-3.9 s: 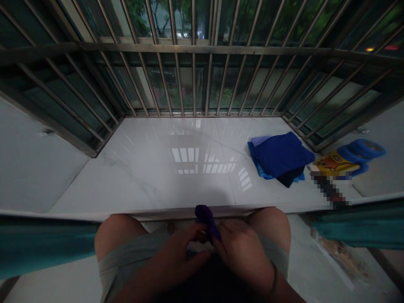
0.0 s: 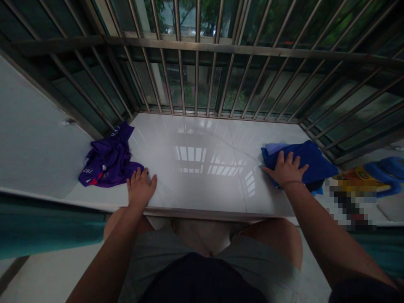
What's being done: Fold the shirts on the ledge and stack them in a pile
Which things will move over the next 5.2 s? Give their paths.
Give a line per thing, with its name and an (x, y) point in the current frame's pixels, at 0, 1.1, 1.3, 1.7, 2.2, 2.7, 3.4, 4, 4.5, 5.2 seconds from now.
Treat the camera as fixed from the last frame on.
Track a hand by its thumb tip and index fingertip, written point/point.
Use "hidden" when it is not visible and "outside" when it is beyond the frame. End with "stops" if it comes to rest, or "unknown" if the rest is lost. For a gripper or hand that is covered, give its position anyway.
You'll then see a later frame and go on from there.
dark blue shirt: (303, 163) (303, 163) (303, 163) (303, 163) (303, 163) (303, 163) (303, 163) (303, 163) (297, 165) (290, 168)
right hand: (266, 162)/(283, 152) (266, 162)/(274, 161) (264, 163)/(273, 160) (261, 164)/(272, 161) (260, 164)/(271, 160) stops

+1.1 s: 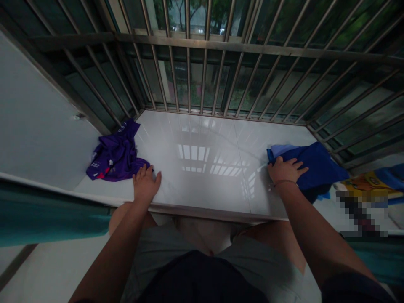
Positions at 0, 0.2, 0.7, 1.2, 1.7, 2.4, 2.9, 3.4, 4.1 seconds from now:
dark blue shirt: (311, 167) (311, 167) (311, 167) (311, 167) (311, 167) (311, 167) (311, 167) (304, 168) (296, 170)

